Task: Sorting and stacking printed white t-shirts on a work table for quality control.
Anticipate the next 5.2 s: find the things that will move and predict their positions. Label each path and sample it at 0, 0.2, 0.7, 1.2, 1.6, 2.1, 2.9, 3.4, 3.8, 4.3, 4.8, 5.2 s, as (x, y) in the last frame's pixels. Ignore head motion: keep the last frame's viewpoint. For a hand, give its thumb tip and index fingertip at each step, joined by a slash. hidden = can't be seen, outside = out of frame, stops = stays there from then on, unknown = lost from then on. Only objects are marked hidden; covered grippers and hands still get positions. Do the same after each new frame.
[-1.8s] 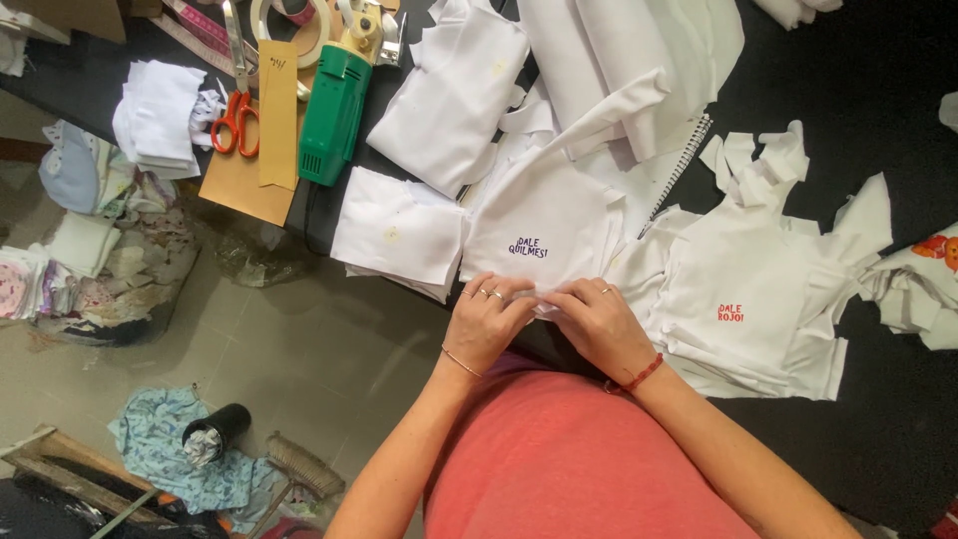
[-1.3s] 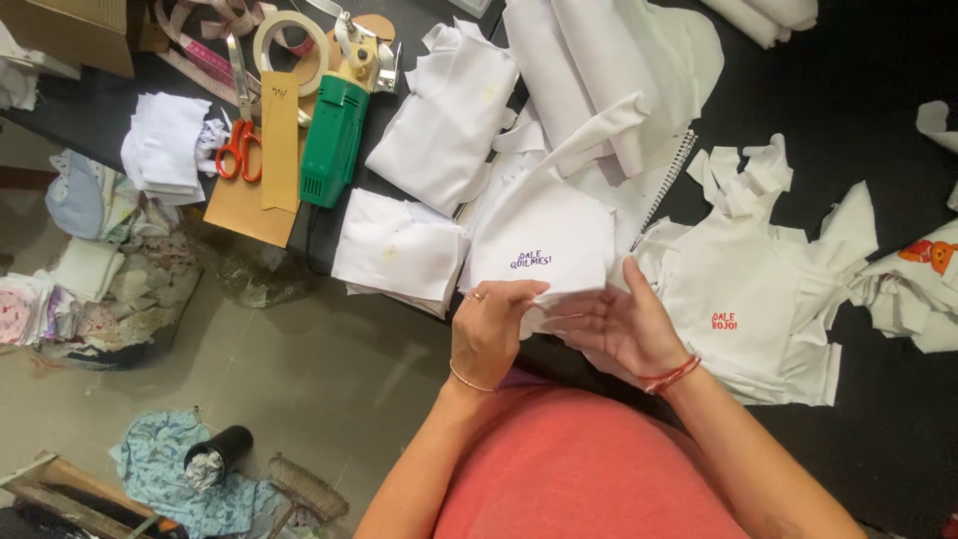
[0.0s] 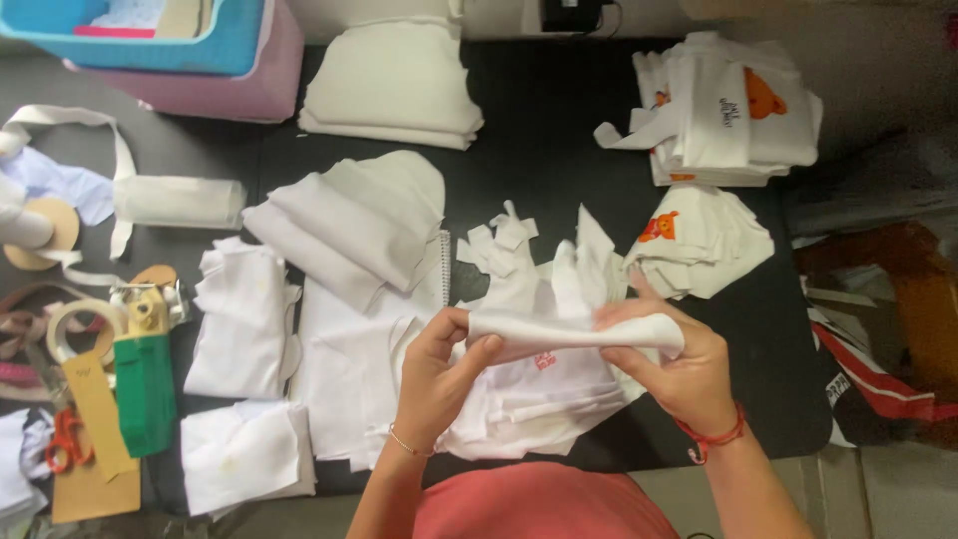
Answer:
white fabric piece with navy DALE QUILMES print: (569, 332) (586, 314) (585, 245) (706, 111) (698, 126) stops
white fabric piece with red DALE ROJO print: (536, 374) (536, 374) (536, 374) (536, 374) (536, 374) (531, 334) (533, 332) (554, 321) (536, 335) (533, 338) (554, 326) (538, 330)
left hand: (495, 339)/(488, 332) (524, 312)/(514, 314) (599, 218)/(582, 209) (521, 352)/(510, 334) (540, 425)/(528, 385) (521, 415)/(506, 408) (523, 401)/(520, 392) (522, 411)/(511, 396) (527, 382)/(518, 379) (527, 407)/(512, 398) (510, 420)/(501, 406) (518, 380)/(512, 381)
right hand: (593, 347)/(605, 331) (624, 307)/(667, 264) (606, 241)/(625, 254) (745, 99)/(747, 93) (578, 348)/(568, 342) (553, 373)/(552, 367) (540, 412)/(542, 389) (588, 338)/(589, 331) (558, 375)/(554, 367) (541, 407)/(544, 386) (582, 339)/(586, 337) (568, 360)/(570, 351)

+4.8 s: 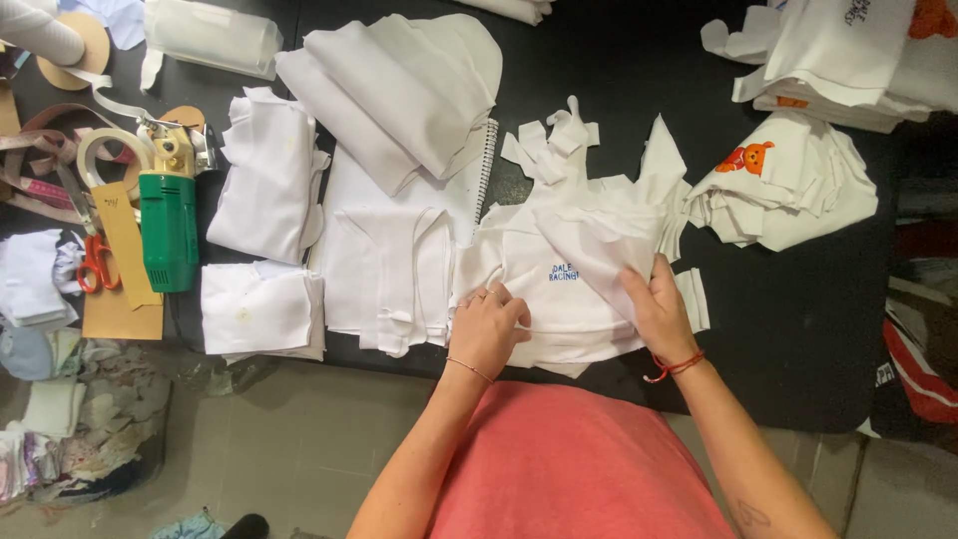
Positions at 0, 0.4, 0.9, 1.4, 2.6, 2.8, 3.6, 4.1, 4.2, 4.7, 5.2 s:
white fabric piece with red DALE ROJO print: (596, 247) (578, 247) (583, 250) (572, 258) (579, 250) (604, 241) (587, 243) (611, 237) (620, 231) (807, 185) (828, 111)
white fabric piece with navy DALE QUILMES print: hidden hidden hidden hidden hidden hidden hidden (559, 279) (558, 275) (570, 254) (579, 252)
bunch of white fabric pieces with blue DALE RACING print: (561, 284) (561, 284) (561, 284) (562, 279) (583, 276) (588, 268) (587, 271) (611, 265) (616, 260) (825, 215) (843, 157)
left hand: (526, 336)/(520, 320) (545, 294)/(538, 293) (524, 339)/(520, 333) (525, 351)/(511, 351) (560, 279)/(553, 278) (534, 328)/(529, 305) (559, 282)/(549, 276) (529, 316)/(525, 310) (537, 298)/(533, 295) (522, 302)/(532, 297) (545, 286)/(557, 270)
right hand: (625, 265)/(629, 265) (604, 285)/(608, 276) (604, 293)/(617, 290) (603, 301)/(612, 294) (585, 296)/(602, 284) (640, 252)/(644, 250) (607, 277)/(620, 271) (640, 259)/(649, 242) (650, 251)/(663, 234) (868, 198)/(913, 186) (881, 111)/(933, 91)

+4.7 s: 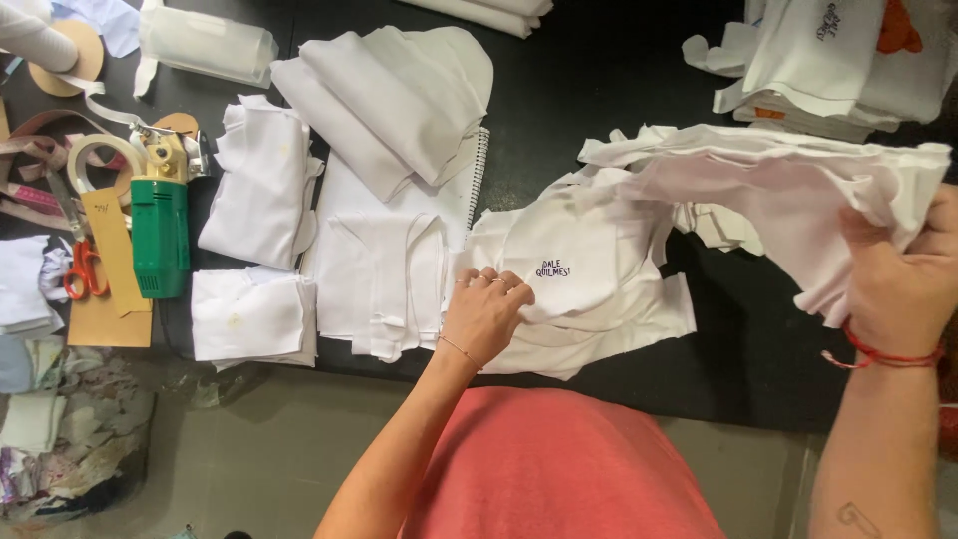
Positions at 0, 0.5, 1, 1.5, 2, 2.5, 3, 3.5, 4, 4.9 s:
white fabric piece with red DALE ROJO print: (786, 187) (802, 116) (565, 275) hidden hidden hidden hidden hidden hidden hidden
white fabric piece with navy DALE QUILMES print: (561, 258) (570, 254) (547, 178) (557, 279) (558, 275) (559, 274) (556, 275) (584, 265) (747, 296) (524, 276)
plain white fabric piece with strap: (385, 281) (385, 281) (385, 281) (385, 281) (386, 271) (382, 245) (367, 245) (333, 245) (486, 280) hidden
bunch of white fabric pieces with blue DALE RACING print: (801, 210) (813, 151) (542, 363) hidden hidden hidden hidden hidden hidden hidden
left hand: (515, 305)/(524, 300) (538, 286)/(549, 270) (537, 206)/(526, 202) (502, 373)/(516, 356) (413, 306)/(379, 305) (374, 204)/(367, 190) (379, 313)/(345, 328) (329, 342)/(360, 324) (390, 241)/(393, 233) (458, 280)/(459, 276)
right hand: (843, 198)/(883, 187) (851, 115)/(897, 97) (621, 282)/(594, 293) (640, 289)/(609, 294) (587, 308)/(622, 278) (585, 312)/(616, 299) (599, 300)/(609, 303) (643, 284)/(650, 292) (827, 298)/(826, 310) (556, 261)/(556, 248)

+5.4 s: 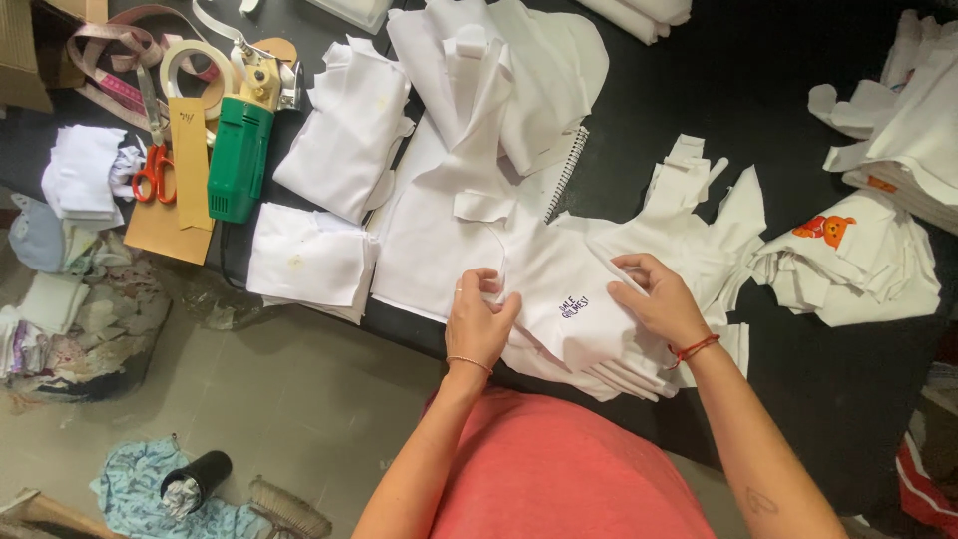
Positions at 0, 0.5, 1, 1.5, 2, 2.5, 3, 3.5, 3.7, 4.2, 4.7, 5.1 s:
white fabric piece with navy DALE QUILMES print: (576, 296) (597, 283) (634, 332) (679, 309) (736, 225) (957, 118) (911, 116) stops
white fabric piece with navy DALE QUILMES print: hidden hidden hidden hidden (646, 294) (646, 294) (624, 295) (534, 287) (482, 307) (411, 184) (419, 214) (419, 214)
left hand: (514, 301)/(494, 281) (583, 289)/(580, 288) (650, 314)/(653, 317) (682, 342)/(702, 298) (634, 244)/(638, 200) (538, 357)/(548, 348) (534, 346)/(536, 338) (494, 315)/(487, 259) (452, 301)/(460, 259) (381, 228)/(380, 207) (391, 266)/(383, 217) (429, 180)/(418, 165)
right hand: (611, 289)/(614, 264) (628, 304)/(652, 223) (731, 372)/(736, 256) (748, 347)/(775, 309) (844, 206)/(831, 199) (942, 183)/outside (657, 299)/(680, 289) (583, 294)/(607, 300) (553, 293)/(568, 289) (501, 219)/(516, 213) (486, 255)/(499, 223) (480, 222)/(498, 198)

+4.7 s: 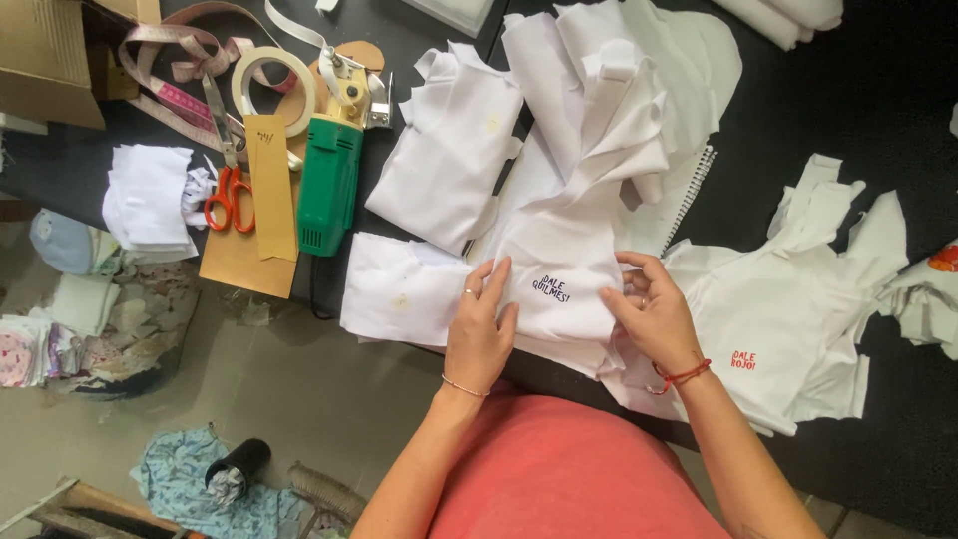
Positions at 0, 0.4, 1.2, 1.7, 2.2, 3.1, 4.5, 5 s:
white fabric piece with red DALE ROJO print: (751, 326) (751, 326) (751, 326) (751, 326) (751, 326) (751, 326) (765, 341) (761, 345)
white fabric piece with navy DALE QUILMES print: (561, 266) (564, 267) (559, 253) (559, 258) (603, 291) (937, 461) outside outside
plain white fabric piece with strap: hidden hidden hidden hidden hidden (710, 340) (710, 340) (625, 325)
left hand: (510, 311)/(506, 260) (547, 213)/(541, 200) (553, 182)/(550, 193) (567, 227)/(547, 211) (617, 289)/(611, 278) (864, 426)/(877, 407) (704, 422)/(701, 404) (582, 377)/(591, 354)
right hand: (606, 293)/(617, 257) (602, 259)/(618, 230) (582, 216)/(573, 169) (593, 223)/(574, 181) (652, 262)/(634, 230) (848, 438)/(853, 430) (767, 384)/(765, 374) (726, 404)/(726, 391)

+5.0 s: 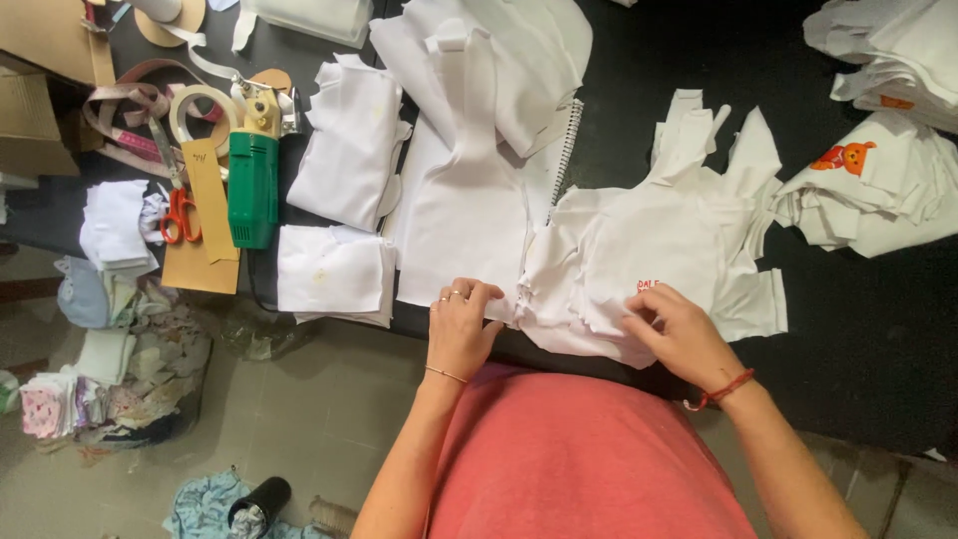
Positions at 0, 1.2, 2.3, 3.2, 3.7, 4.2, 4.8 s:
white fabric piece with red DALE ROJO print: (651, 262) (616, 258) (630, 310) (724, 279) (767, 301) (766, 304) (756, 282)
left hand: (500, 322)/(498, 296) (486, 266)/(496, 255) (587, 328)/(593, 318) (652, 282)/(636, 268) (717, 354)/(696, 257) (680, 313)/(667, 287) (673, 282)/(663, 257)
right hand: (623, 320)/(626, 310) (493, 285)/(487, 249) (690, 281)/(667, 266) (797, 298)/(797, 282) (866, 300)/(864, 273) (866, 305)/(865, 285) (831, 288)/(863, 265)

